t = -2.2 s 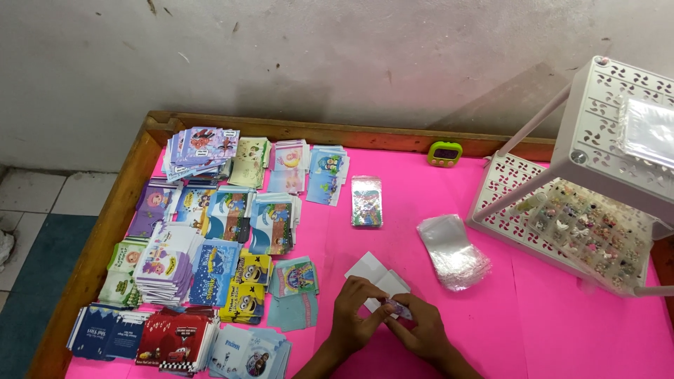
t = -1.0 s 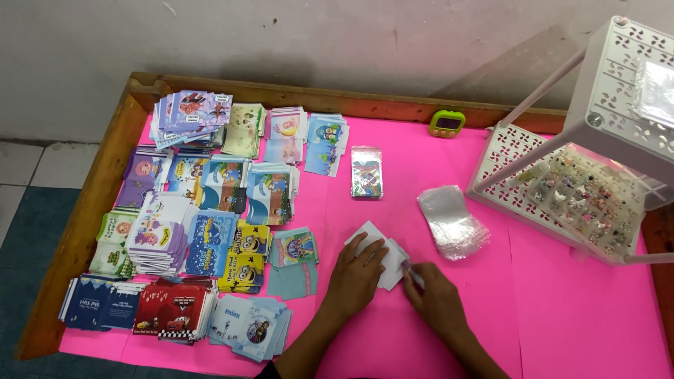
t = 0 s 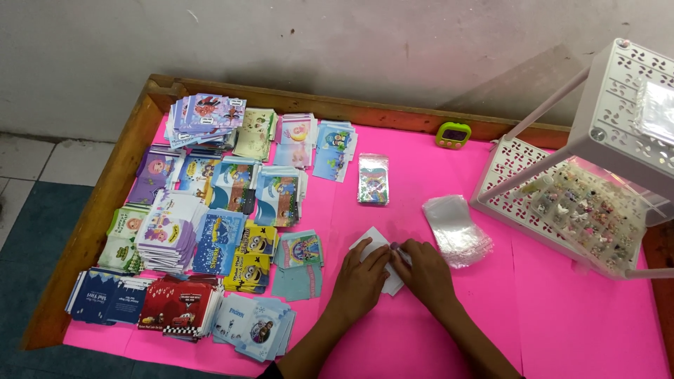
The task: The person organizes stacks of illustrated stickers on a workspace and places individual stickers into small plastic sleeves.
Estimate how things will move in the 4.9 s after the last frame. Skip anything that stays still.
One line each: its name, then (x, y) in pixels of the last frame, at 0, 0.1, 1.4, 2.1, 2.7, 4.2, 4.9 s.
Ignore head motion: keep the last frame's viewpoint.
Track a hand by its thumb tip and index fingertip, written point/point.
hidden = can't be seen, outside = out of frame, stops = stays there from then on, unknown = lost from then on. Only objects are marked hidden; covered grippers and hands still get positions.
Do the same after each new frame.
small purple glue stick: (402, 255) (403, 257) (404, 302) (406, 261) (404, 303) (411, 269) (405, 298)
left hand: (385, 272)/(390, 251) (385, 271)/(388, 250) (388, 271)/(386, 253) (385, 271)/(389, 259) (387, 272)/(390, 259) (386, 271)/(386, 267) (388, 272)/(388, 270)
right hand: (394, 255)/(405, 254) (397, 259)/(408, 260) (393, 306)/(401, 299) (397, 261)/(410, 260) (395, 300)/(407, 305) (403, 271)/(417, 275) (395, 298)/(409, 300)

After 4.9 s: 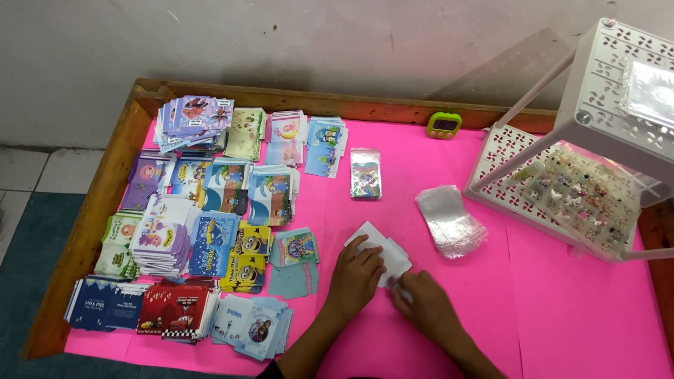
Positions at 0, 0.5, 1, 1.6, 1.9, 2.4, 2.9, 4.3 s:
small purple glue stick: (401, 291) (394, 250) (402, 256) (415, 273) (406, 281) (397, 254) (413, 270) (391, 248)
left hand: (382, 266)/(382, 264) (380, 266)/(382, 260) (382, 266)/(381, 262) (381, 267)/(381, 263) (377, 264)/(381, 245) (377, 263)/(374, 249) (378, 264)/(370, 236) (375, 262)/(379, 250)
right hand: (391, 291)/(405, 292) (386, 252)/(399, 248) (394, 258)/(406, 259) (408, 278)/(421, 277) (397, 285)/(408, 285) (392, 257)/(400, 257) (405, 272)/(419, 272) (384, 249)/(396, 247)

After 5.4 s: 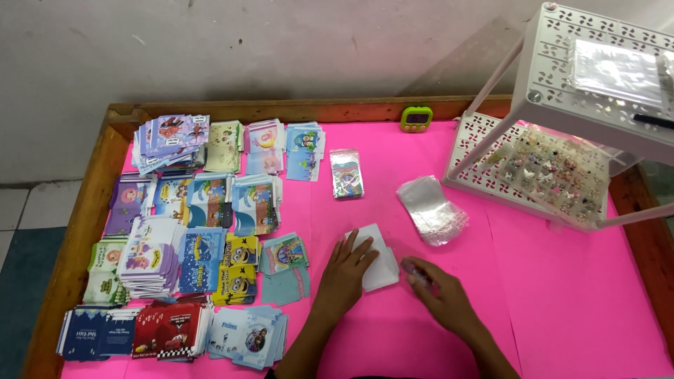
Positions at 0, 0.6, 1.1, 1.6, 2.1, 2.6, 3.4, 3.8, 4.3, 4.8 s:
small purple glue stick: (419, 276) (473, 239) stops
left hand: (354, 270)/(376, 253) (387, 304)/(380, 255) (375, 283)/(379, 256) (363, 285)/(374, 256) (360, 287)/(372, 253) (357, 288)/(371, 254) (359, 288)/(371, 253) (358, 288)/(372, 254) (357, 288)/(373, 254) (373, 268)/(381, 250)
right hand: (411, 279)/(406, 259) (460, 243)/(474, 233) (424, 272)/(425, 266) (377, 281)/(388, 294) (369, 284)/(381, 293) (394, 277)/(404, 287) (376, 283)/(388, 293) (401, 279)/(410, 288) (383, 283)/(394, 293) (377, 271)/(397, 259)

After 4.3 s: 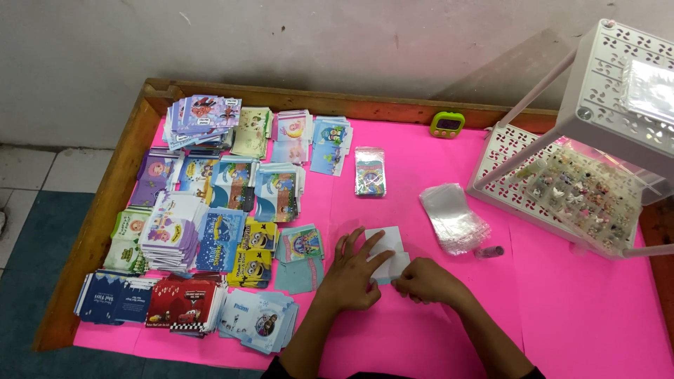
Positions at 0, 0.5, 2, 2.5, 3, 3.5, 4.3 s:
white paper envelope cutout with blue flaps: (383, 255) (386, 252) (389, 269) (390, 271) (392, 280) (386, 289) (387, 288)
left hand: (371, 287)/(390, 255) (389, 270)/(398, 252) (387, 262)/(390, 251) stops
right hand: (396, 286)/(406, 297) (391, 273)/(413, 263) (408, 261)/(401, 248) (402, 258)/(403, 246) (398, 258)/(399, 259) (399, 256)/(400, 265) (399, 256)/(397, 258)

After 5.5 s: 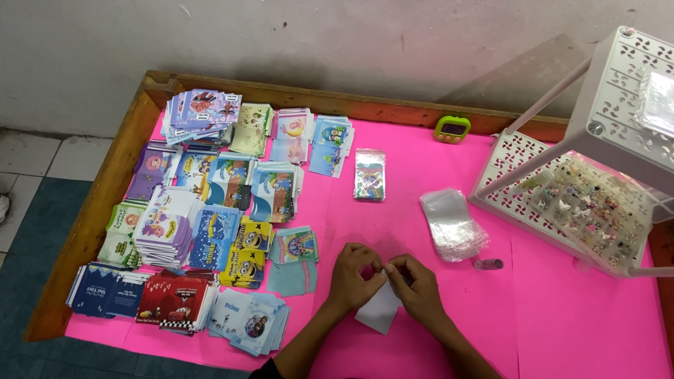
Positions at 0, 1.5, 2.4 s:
right hand: (388, 268)/(387, 271) (389, 279)/(387, 278) (402, 286)/(401, 285)

